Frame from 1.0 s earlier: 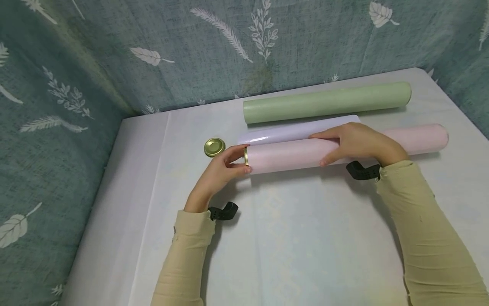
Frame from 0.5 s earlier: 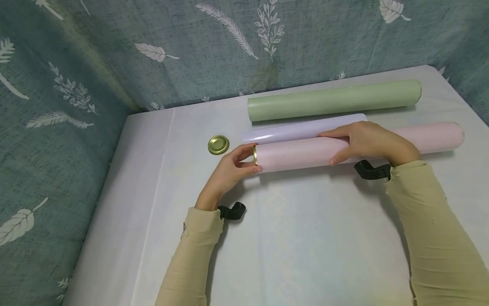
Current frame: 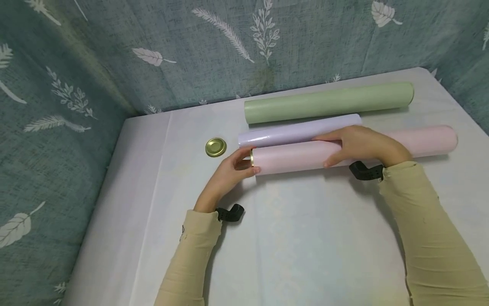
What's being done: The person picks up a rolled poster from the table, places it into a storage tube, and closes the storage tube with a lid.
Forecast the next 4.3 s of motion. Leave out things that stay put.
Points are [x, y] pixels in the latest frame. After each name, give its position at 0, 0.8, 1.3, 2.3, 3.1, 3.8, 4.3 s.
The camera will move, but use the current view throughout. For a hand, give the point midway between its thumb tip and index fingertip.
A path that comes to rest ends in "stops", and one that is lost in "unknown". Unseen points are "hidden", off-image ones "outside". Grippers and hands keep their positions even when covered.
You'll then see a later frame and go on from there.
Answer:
pink storage tube: [354, 150] [354, 159] [360, 169] stops
green storage tube: [329, 102] [329, 102] [329, 102] [329, 102] [331, 106] [369, 120] [372, 136]
rolled lavender poster: [300, 132] [300, 132] [300, 132] [298, 139] [300, 140] [298, 146] [272, 146]
left hand: [251, 158] [242, 155] [228, 149] [231, 146] [238, 151] [235, 147] [236, 145]
right hand: [311, 152] [306, 148] [301, 142] [292, 110] [288, 110] [345, 126] [338, 142]

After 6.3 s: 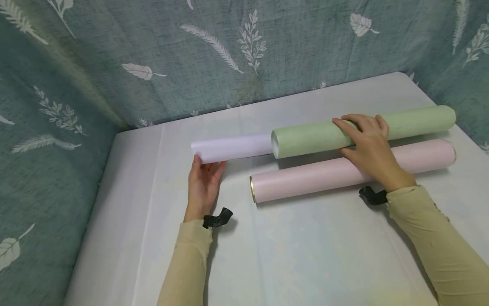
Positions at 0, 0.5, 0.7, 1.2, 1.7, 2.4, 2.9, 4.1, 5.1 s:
rolled lavender poster: [254, 146] [253, 149] [252, 148] [244, 151] [239, 153] [213, 153] [201, 154] [209, 153] [207, 152]
left hand: [198, 151] [203, 153] [203, 153] [194, 155] [191, 154] [163, 156] [149, 160] [160, 160] [178, 155]

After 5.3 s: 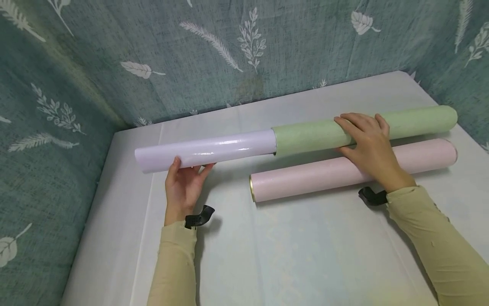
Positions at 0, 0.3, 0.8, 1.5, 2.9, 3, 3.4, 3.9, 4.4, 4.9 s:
rolled lavender poster: [206, 150] [209, 151] [214, 152] [215, 153] [226, 149] [226, 149] [232, 150] stops
left hand: [177, 154] [182, 154] [187, 156] [178, 153] [169, 155] stops

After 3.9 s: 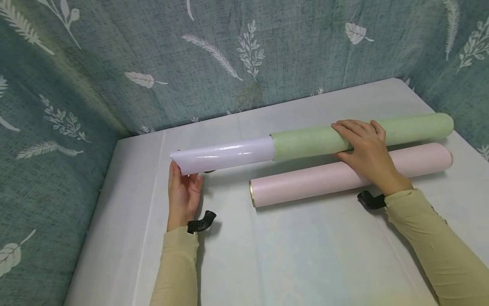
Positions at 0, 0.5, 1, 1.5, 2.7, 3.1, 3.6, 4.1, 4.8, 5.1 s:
rolled lavender poster: [234, 155] [234, 154] [235, 155] [236, 154] [238, 153] [237, 152] [241, 153] [239, 153] [246, 152] [247, 152]
left hand: [173, 161] [174, 160] [173, 160] [176, 160] [185, 155] [183, 154] [188, 157] [185, 152] [197, 154] [198, 154]

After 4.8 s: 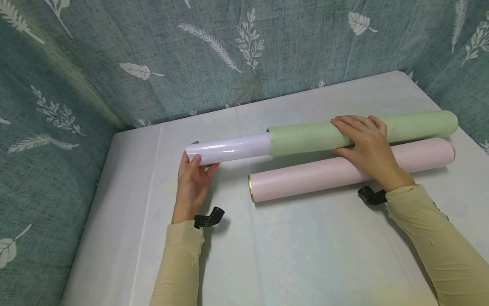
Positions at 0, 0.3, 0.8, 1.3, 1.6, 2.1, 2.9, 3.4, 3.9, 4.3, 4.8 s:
rolled lavender poster: [244, 147] [246, 147] [246, 147] [246, 146] [247, 146] [249, 145] [250, 146] [253, 149] [253, 151] stops
left hand: [194, 149] [196, 148] [196, 148] [196, 147] [197, 147] [197, 147] [202, 147] [209, 152] [212, 156] [215, 157] [218, 156]

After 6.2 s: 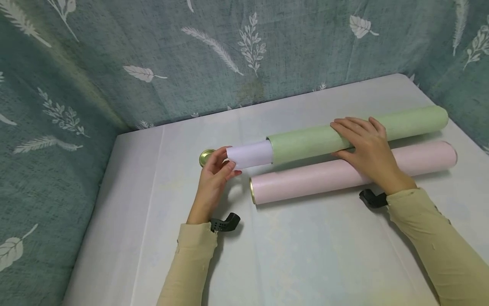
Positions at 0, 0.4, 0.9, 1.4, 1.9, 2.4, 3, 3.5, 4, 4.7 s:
green storage tube: [359, 133] [359, 134] [358, 133] [359, 133] [358, 133] [358, 134] [357, 134] [355, 135] [354, 135] [349, 136]
left hand: [226, 156] [227, 155] [232, 155] [234, 156] [239, 158] [241, 159] [243, 158] [244, 158] [247, 158] [248, 159]

